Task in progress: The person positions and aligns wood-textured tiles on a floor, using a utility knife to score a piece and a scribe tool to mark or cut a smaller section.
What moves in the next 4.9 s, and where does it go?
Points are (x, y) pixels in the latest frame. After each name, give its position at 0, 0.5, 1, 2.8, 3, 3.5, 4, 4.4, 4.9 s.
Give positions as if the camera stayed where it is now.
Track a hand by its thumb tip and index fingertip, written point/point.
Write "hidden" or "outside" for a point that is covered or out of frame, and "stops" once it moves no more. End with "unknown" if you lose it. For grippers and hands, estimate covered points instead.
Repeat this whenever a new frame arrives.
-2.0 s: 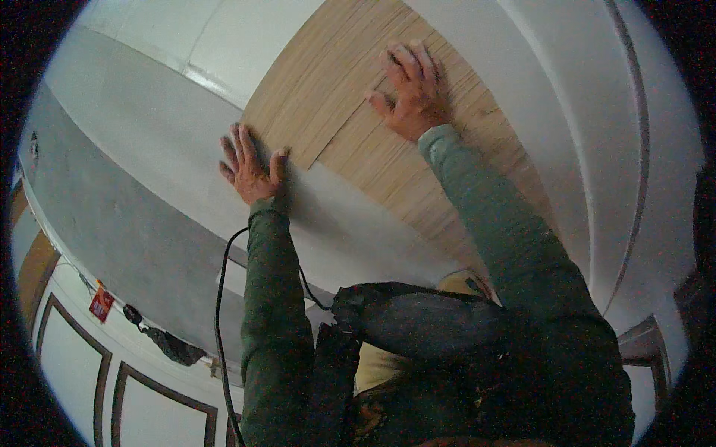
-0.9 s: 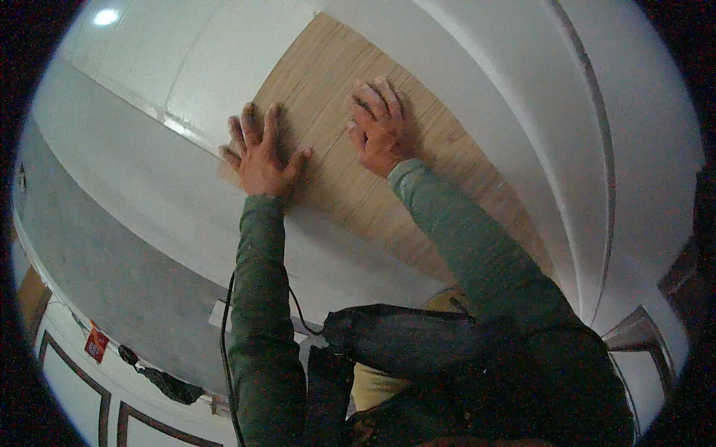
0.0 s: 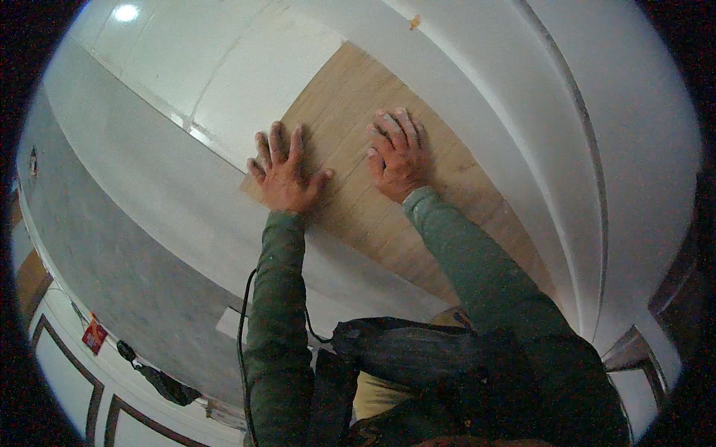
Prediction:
wood-textured tile piece: (327, 125) (324, 127) (315, 129) (314, 129) (315, 133) (314, 139) (312, 151) stops
light grey tile piece: (230, 324) (230, 324) (230, 324) (230, 324) (230, 324) (230, 324) (250, 319) (260, 313) (251, 267)
red utility knife: hidden hidden hidden hidden hidden hidden (488, 243) (487, 239) (409, 173)
left hand: (329, 173)/(299, 125) (326, 173)/(298, 125) (274, 184)/(230, 183) unknown
right hand: (370, 154)/(371, 127) (373, 154)/(374, 127) (364, 156)/(369, 129) (359, 155)/(366, 127) (360, 154)/(365, 127) (405, 216)/(414, 178) (492, 265)/(509, 251) (482, 255)/(495, 243) (422, 190)/(430, 175)

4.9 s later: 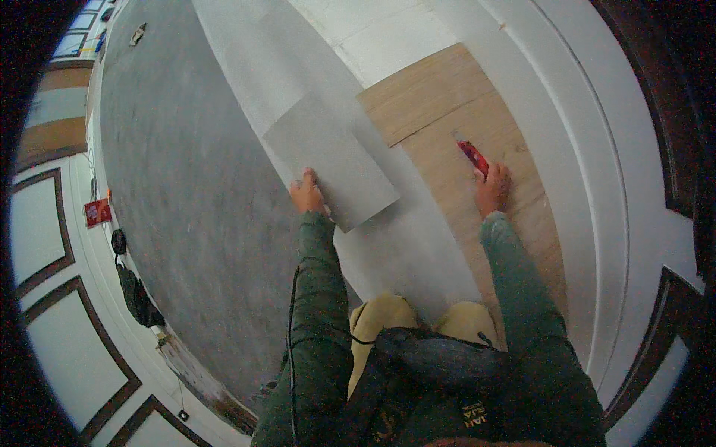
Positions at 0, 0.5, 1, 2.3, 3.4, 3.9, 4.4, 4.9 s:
light grey tile piece: (330, 162) (347, 141) (359, 140) (364, 133) (369, 135) (370, 136) (368, 137) (371, 142)
left hand: (307, 168)/(305, 173) (320, 149)/(319, 162) (321, 146)/(305, 155) (351, 94)/(320, 87) (349, 89)/(320, 82) stops
right hand: (480, 174)/(489, 166) (411, 180)/(417, 155) (407, 181)/(415, 165) (407, 184)/(409, 167) (406, 180)/(417, 164) (406, 180)/(408, 173) (402, 178)/(412, 174) (401, 176)/(401, 185)

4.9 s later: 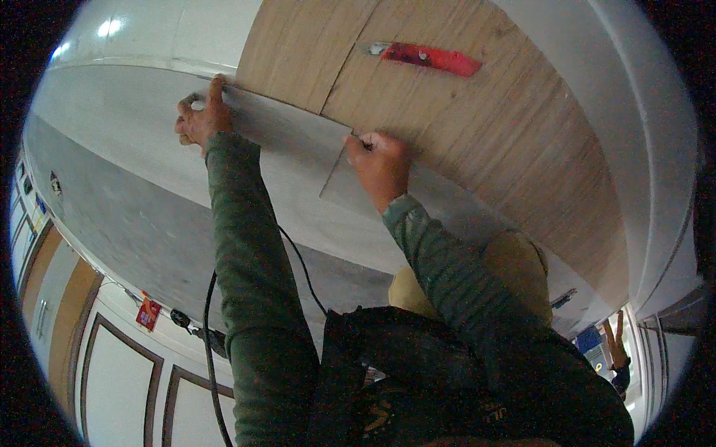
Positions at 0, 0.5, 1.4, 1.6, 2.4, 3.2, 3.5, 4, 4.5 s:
red utility knife: (425, 57) (425, 57) (425, 57) (425, 57) (425, 57) (425, 57) (425, 57) (412, 57) (330, 79)
left hand: (222, 80)/(194, 98) (226, 84)/(199, 99) (224, 89)/(202, 102) (227, 87)/(205, 100) (221, 85)/(200, 99) (230, 90)/(212, 100) (262, 102)/(236, 103) (269, 104)/(246, 99) (276, 105)/(251, 97)
right hand: (348, 139)/(356, 145) (350, 139)/(356, 151) (348, 140)/(358, 153) (350, 140)/(357, 154) (351, 138)/(359, 150) (349, 139)/(358, 151) (355, 140)/(365, 148) (419, 67)/(426, 45) (331, 88)/(334, 73)

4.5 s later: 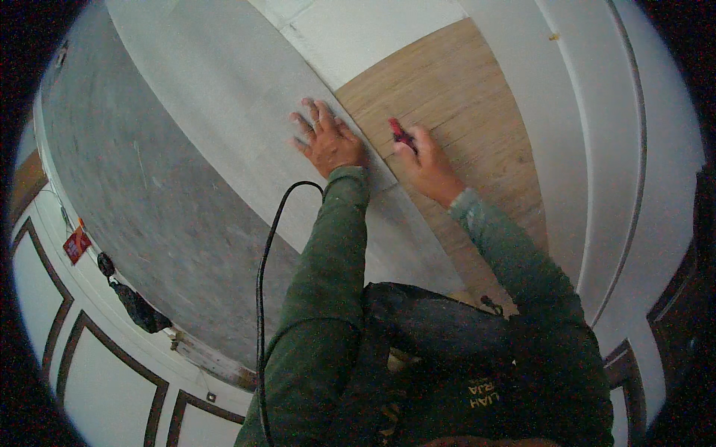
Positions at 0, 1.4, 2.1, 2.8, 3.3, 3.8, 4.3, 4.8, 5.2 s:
light grey tile piece: (331, 145) (333, 147) (333, 148) (334, 144) (336, 143) (329, 135) (323, 126) (313, 119) (308, 118)
red utility knife: (402, 136) (351, 108) (349, 110) (346, 111) (349, 109) (351, 107) (354, 116) (364, 136) (364, 144)
left hand: (335, 123)/(318, 101) (345, 122)/(323, 99) (346, 121)/(326, 100) stops
right hand: (401, 144)/(406, 132) (350, 110)/(353, 119) (348, 112)/(355, 124) (338, 114)/(350, 128) (342, 110)/(353, 126) (344, 109)/(354, 125) (348, 117)/(363, 132) (360, 138)/(371, 151) (363, 144)/(373, 159)

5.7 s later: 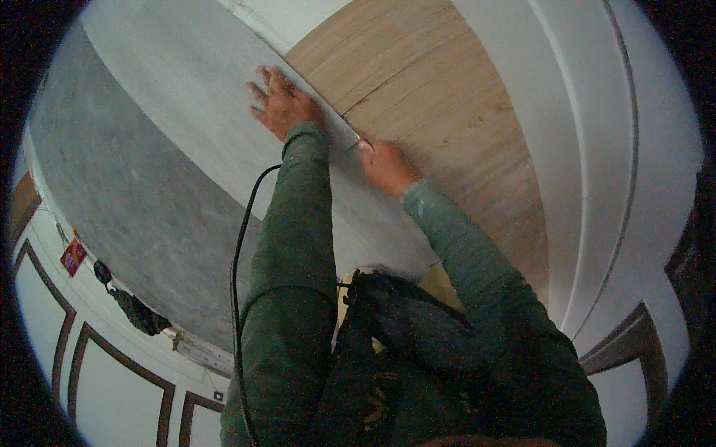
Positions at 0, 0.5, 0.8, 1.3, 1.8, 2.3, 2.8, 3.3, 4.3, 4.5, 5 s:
wood-textured tile piece: (367, 50) (367, 50) (367, 50) (379, 45) (381, 65) (269, 151) (144, 235) (212, 444) outside outside outside
light grey tile piece: (293, 105) (287, 114) (263, 138) (234, 200) stops
red utility knife: (364, 143) (424, 156) (456, 138) (453, 151) (450, 153) (483, 159) stops
blue and black handled pliers: hidden hidden hidden hidden hidden (498, 355) (487, 349) (479, 352) outside outside outside
left hand: (288, 85)/(273, 64) (301, 72)/(267, 62) (276, 108)/(247, 98) (330, 72)/(286, 35) (272, 70)/(266, 63) (238, 171)/(245, 166) (177, 180)/(161, 174) (172, 329)/(160, 309) outside outside (362, 423)/(332, 415)
right hand: (360, 144)/(371, 154) (416, 162)/(426, 161) (452, 151)/(466, 140) (452, 159)/(468, 145) (436, 159)/(451, 146) (431, 265)/(434, 256) (461, 322)/(460, 323) (478, 309)/(481, 309) (529, 439)/(560, 429) (503, 409)/(518, 406) (487, 366)/(501, 355)

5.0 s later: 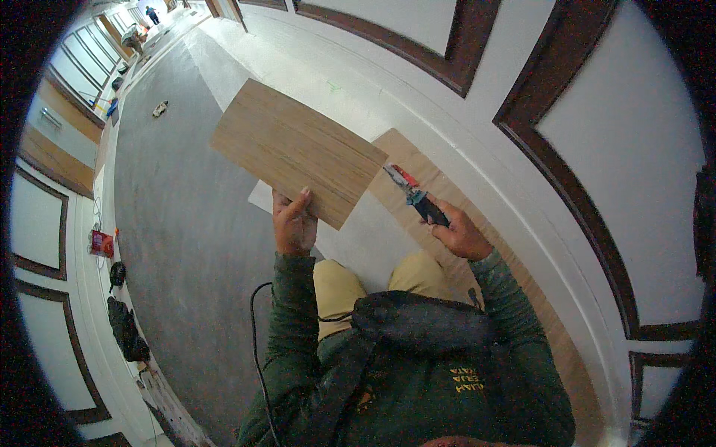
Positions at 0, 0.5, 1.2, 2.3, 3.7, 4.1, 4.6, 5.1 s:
wood-textured tile piece: (300, 150) (300, 162) (319, 180) (294, 168) (305, 162) (267, 158) (283, 165) (313, 185)
blue and black handled pliers: (416, 197) (402, 198) (401, 209) (383, 214) (367, 220) (370, 219) (379, 245) (376, 266)
narrow wood-textured offcut strip: hidden hidden hidden hidden hidden (342, 191) (356, 237) (358, 247)
left hand: (305, 191)/(291, 169) (307, 201)/(293, 180) (302, 193)/(312, 188) (289, 186)/(285, 178) (289, 176)/(294, 170) (289, 181)/(288, 177) (278, 186)/(278, 181) (302, 198)/(299, 192)
right hand: (433, 230)/(425, 198) (423, 226)/(416, 210) (410, 236)/(406, 213) (400, 237)/(393, 209) (381, 237)/(371, 217) (395, 237)/(382, 217) (387, 261)/(384, 252) (379, 233)/(383, 220)

